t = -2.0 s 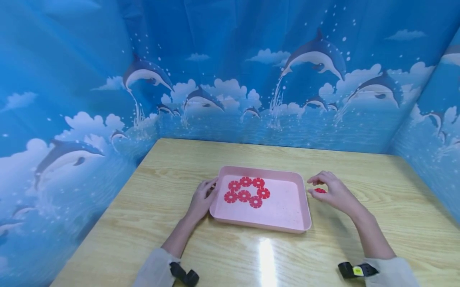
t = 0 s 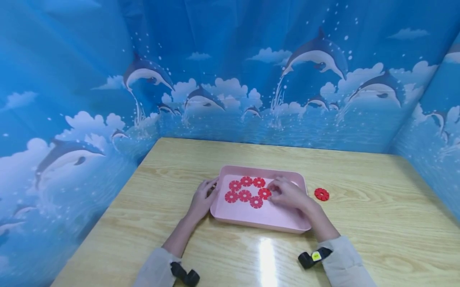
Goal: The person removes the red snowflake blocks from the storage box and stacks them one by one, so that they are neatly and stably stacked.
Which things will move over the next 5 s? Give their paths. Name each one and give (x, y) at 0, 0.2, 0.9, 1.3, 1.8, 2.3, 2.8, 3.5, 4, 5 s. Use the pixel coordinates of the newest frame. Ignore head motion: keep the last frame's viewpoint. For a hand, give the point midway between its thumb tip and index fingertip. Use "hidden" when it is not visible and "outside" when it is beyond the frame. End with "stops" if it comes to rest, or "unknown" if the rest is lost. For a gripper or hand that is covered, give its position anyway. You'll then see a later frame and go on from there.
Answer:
red snowflake block: (264, 194) (265, 194) (267, 192) (271, 190) (284, 187) (299, 185) (315, 185) (325, 188) (324, 191) (322, 193)
right hand: (268, 194) (269, 195) (270, 195) (275, 193) (289, 191) (303, 187) (319, 187) (330, 190) (328, 193) (328, 194)

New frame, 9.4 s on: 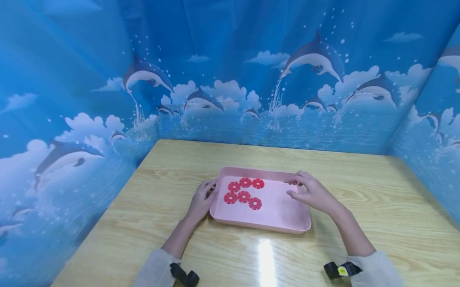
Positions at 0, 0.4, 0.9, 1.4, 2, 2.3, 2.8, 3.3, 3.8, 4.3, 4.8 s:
red snowflake block: (258, 183) (258, 183) (258, 183) (258, 183) (259, 184) (259, 185) (260, 186) (262, 185) (273, 184) (287, 184) (303, 184)
right hand: (286, 189) (265, 188) (262, 185) (260, 184) (261, 185) (261, 186) (262, 187) (264, 186) (275, 187) (292, 187) (308, 187)

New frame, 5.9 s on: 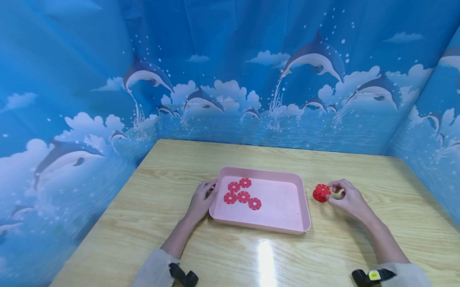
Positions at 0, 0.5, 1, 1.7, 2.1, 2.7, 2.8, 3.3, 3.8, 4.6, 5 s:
right hand: (328, 192) (328, 195) (326, 195) (327, 195) (326, 195) (326, 195) (326, 195) (325, 195) (326, 195) (323, 189) (301, 191)

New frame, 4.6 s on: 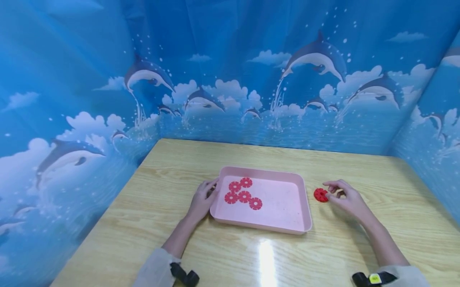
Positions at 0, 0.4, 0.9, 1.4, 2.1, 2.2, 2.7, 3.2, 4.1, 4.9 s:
red snowflake block: (244, 197) (244, 197) (244, 197) (244, 197) (245, 197) (245, 197) (244, 197) (248, 195) (273, 190) (302, 188)
right hand: (325, 189) (302, 190) (267, 192) (248, 197) (247, 198) (247, 198) (247, 199) (251, 197) (277, 193) (307, 191)

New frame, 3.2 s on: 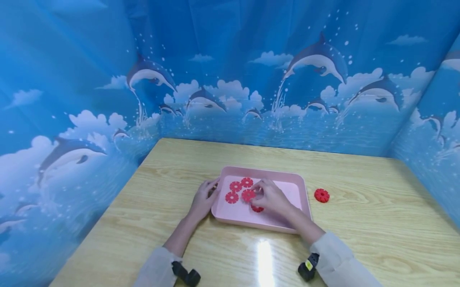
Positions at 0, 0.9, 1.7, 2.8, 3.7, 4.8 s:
red snowflake block: (249, 195) (274, 190) (302, 188) (324, 191) stops
right hand: (251, 197) (278, 193) (307, 191) (329, 194) stops

